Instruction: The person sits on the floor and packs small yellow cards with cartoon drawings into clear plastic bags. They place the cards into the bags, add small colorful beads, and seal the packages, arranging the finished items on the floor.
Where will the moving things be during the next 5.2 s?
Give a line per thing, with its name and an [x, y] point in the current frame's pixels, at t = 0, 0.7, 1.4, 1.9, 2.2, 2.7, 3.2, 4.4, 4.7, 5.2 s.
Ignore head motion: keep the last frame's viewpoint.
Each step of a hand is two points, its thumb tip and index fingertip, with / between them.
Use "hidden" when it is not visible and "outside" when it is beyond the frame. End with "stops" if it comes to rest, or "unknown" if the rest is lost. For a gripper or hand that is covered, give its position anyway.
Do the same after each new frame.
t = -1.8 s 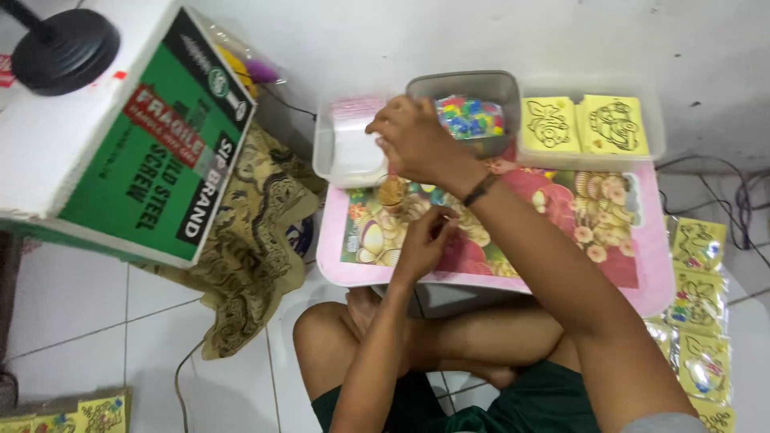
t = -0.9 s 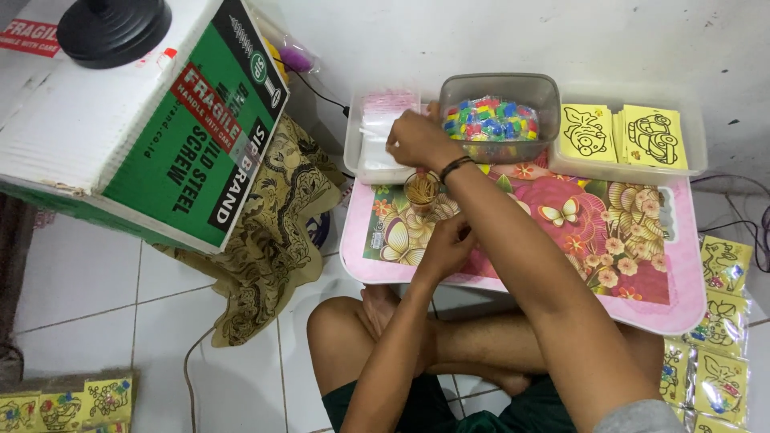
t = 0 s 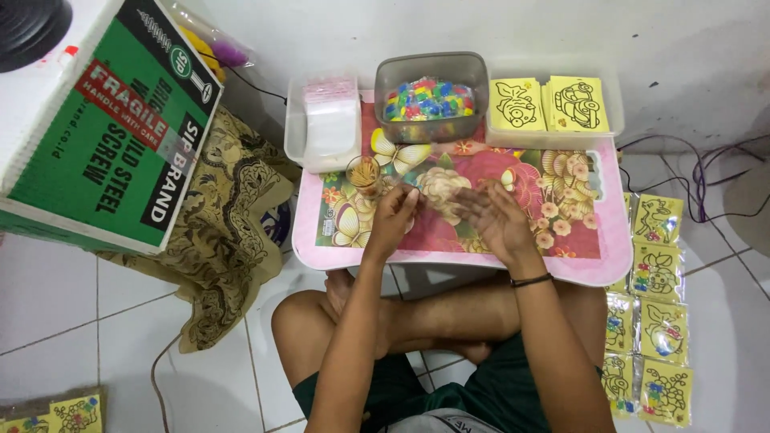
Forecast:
clear plastic bag: [438, 204] [444, 200] [450, 195] [468, 199] [468, 215] [448, 207] [452, 206] [442, 207] [440, 207] [439, 213]
yellow card with cartoon car: [576, 105] [576, 105] [576, 105] [576, 105] [576, 105] [576, 105] [576, 105] [570, 105] [542, 110] [514, 144]
left hand: [414, 193]/[423, 200] [429, 202]/[434, 205] [439, 198]/[434, 195] [441, 179]/[463, 176] [457, 204]/[458, 204] [447, 198]/[450, 199] [448, 202]/[452, 207] [444, 194]/[447, 203] [443, 194]/[444, 204] [443, 200]/[442, 210]
right hand: [496, 187]/[479, 188] [455, 193]/[456, 190] [455, 189]/[459, 165] [477, 185]/[484, 197] [494, 176]/[471, 148] [473, 174]/[472, 186] [493, 165]/[488, 186] [590, 90]/[586, 85] [577, 110]/[569, 102] [522, 164]/[554, 140]

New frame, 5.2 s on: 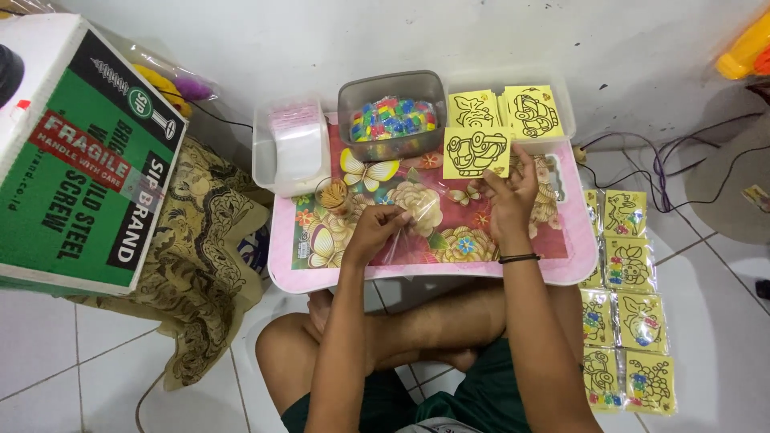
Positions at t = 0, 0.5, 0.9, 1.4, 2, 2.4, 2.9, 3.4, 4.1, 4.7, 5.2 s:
clear plastic bag: [409, 226] [410, 225] [409, 227] [409, 225] [406, 226] [406, 225] [412, 223] [420, 223] [419, 232] [429, 192] [428, 195]
yellow card with cartoon car: [476, 153] [459, 171] [456, 183] [458, 179] [451, 186] [454, 183] [440, 195] [427, 213] [412, 238] [421, 191] [418, 195]
left hand: [412, 213]/[412, 223] [413, 216]/[411, 228] [412, 216]/[410, 228] [409, 213]/[411, 224] [409, 213]/[411, 226] [405, 212]/[408, 226] [410, 221]/[412, 230] [411, 223]/[409, 230] [410, 217]/[413, 230] [393, 199]/[401, 209] [398, 204]/[403, 215]
right hand: [485, 172]/[514, 146] [482, 179]/[494, 158] [483, 180]/[489, 163] [484, 179]/[492, 164] [478, 183]/[484, 165] [481, 178]/[487, 160] [462, 186]/[467, 171] [452, 198]/[448, 186] [447, 211]/[433, 212] [453, 191]/[450, 182] [452, 196]/[450, 174]

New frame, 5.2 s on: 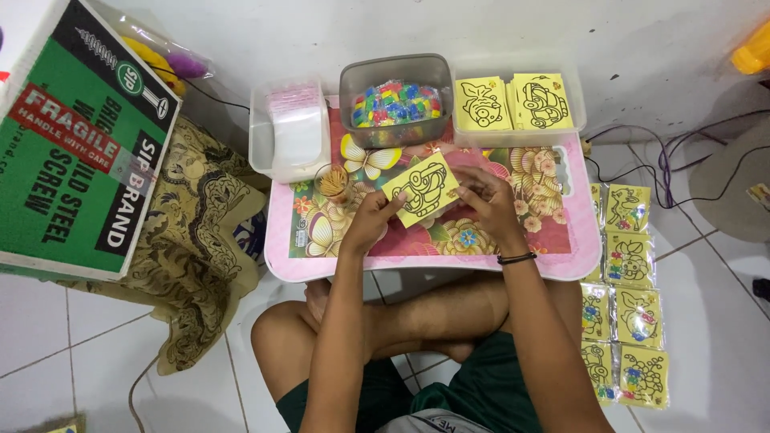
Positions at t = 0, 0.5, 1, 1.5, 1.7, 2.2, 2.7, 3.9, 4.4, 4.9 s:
yellow card with cartoon car: [422, 189] [424, 191] [426, 191] [427, 191] [425, 194] [416, 197] [416, 199] [416, 202] [412, 202] [409, 201]
small packet of colorful beads: hidden hidden hidden hidden hidden hidden hidden hidden [403, 117] [496, 156]
left hand: [401, 197]/[405, 208] [405, 199]/[400, 213] [409, 199]/[404, 215] [409, 198]/[405, 212] [405, 200]/[403, 213] [395, 195]/[405, 190] [390, 196]/[396, 184] [396, 192]/[409, 191] [394, 191]/[406, 195] [388, 191]/[399, 196]
right hand: [457, 190]/[455, 168] [458, 188]/[458, 169] [455, 186]/[458, 179] [451, 188]/[452, 163] [449, 189]/[448, 166] [464, 178]/[454, 193] [499, 168]/[486, 169] [410, 123]/[418, 136] [404, 116]/[427, 140] [492, 156]/[497, 125]

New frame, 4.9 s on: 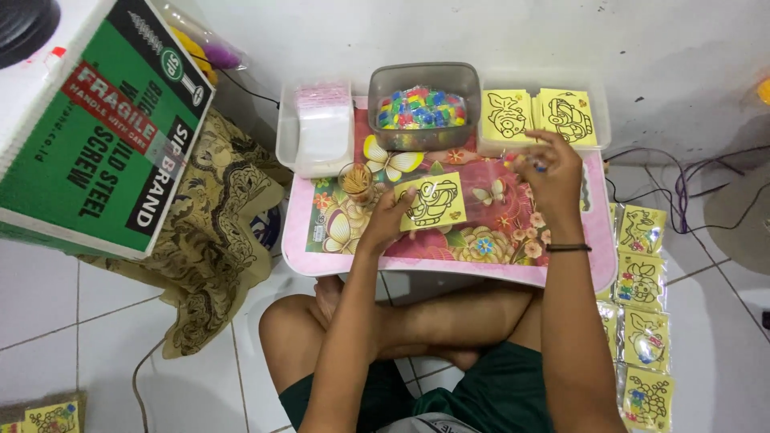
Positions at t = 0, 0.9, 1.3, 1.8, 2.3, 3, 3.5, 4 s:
small packet of colorful beads: [525, 164] [489, 195] [488, 195] [447, 200] [438, 202] [433, 202] stops
left hand: [412, 189]/[421, 195] [412, 188]/[423, 193] [414, 190]/[424, 193] [419, 193]/[427, 198] [425, 207]/[427, 203] stops
right hand: [521, 163]/[529, 133] [488, 196]/[495, 184] [496, 194]/[500, 179] [463, 200]/[480, 173] [455, 204]/[448, 196] [442, 205]/[447, 192] [448, 203]/[447, 192] [449, 201]/[453, 197]

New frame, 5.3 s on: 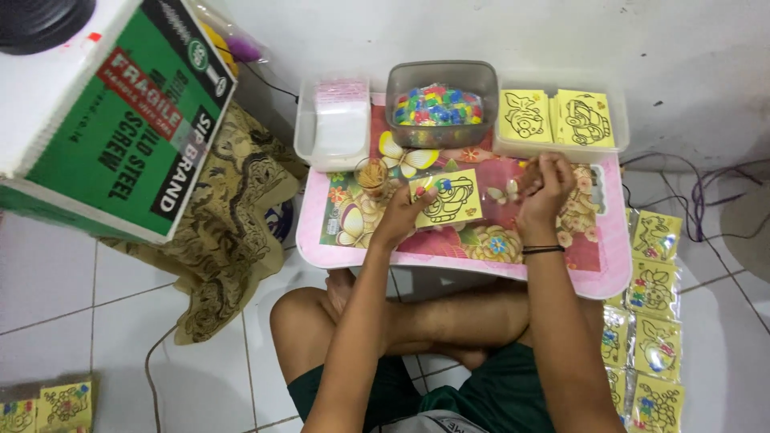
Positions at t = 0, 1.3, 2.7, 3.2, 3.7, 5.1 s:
wooden toothpick: hidden [374, 173] [493, 161] [509, 167] [495, 186] hidden
left hand: [434, 191]/[439, 187] [421, 205]/[432, 184] [432, 193]/[436, 187] [430, 193]/[435, 186] [428, 190]/[432, 184] [438, 207]/[434, 188]
right hand: [546, 153]/[535, 161] [379, 182]/[380, 179] [496, 162]/[499, 160] [517, 162]/[523, 164] [494, 183]/[498, 180] [470, 193]/[472, 192]

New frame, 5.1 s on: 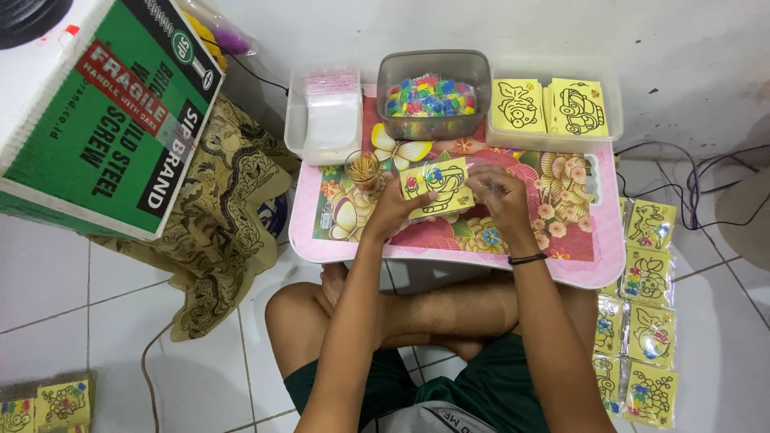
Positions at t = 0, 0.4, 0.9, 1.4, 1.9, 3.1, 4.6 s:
clear plastic bag: [448, 186] [447, 186] [448, 187] [446, 182] [454, 200] [454, 204] [452, 192]
yellow card with cartoon car: [437, 188] [436, 189] [437, 188] [434, 185] [453, 210] [454, 206] [452, 192]
small packet of colorful beads: [425, 180] [424, 182] [425, 181] [422, 177] [441, 218] [441, 214] [441, 201]
left hand: [433, 199]/[429, 181] [436, 200]/[430, 179] [436, 201]/[430, 180] [433, 195]/[426, 176] [432, 184]/[429, 161] [440, 196]/[436, 169] [429, 182]/[423, 160]
right hand: [465, 185]/[467, 184] [484, 177]/[463, 188] [494, 173]/[455, 192] [465, 192]/[497, 149] [476, 181]/[503, 140] [473, 180]/[481, 183] [472, 183]/[476, 167]

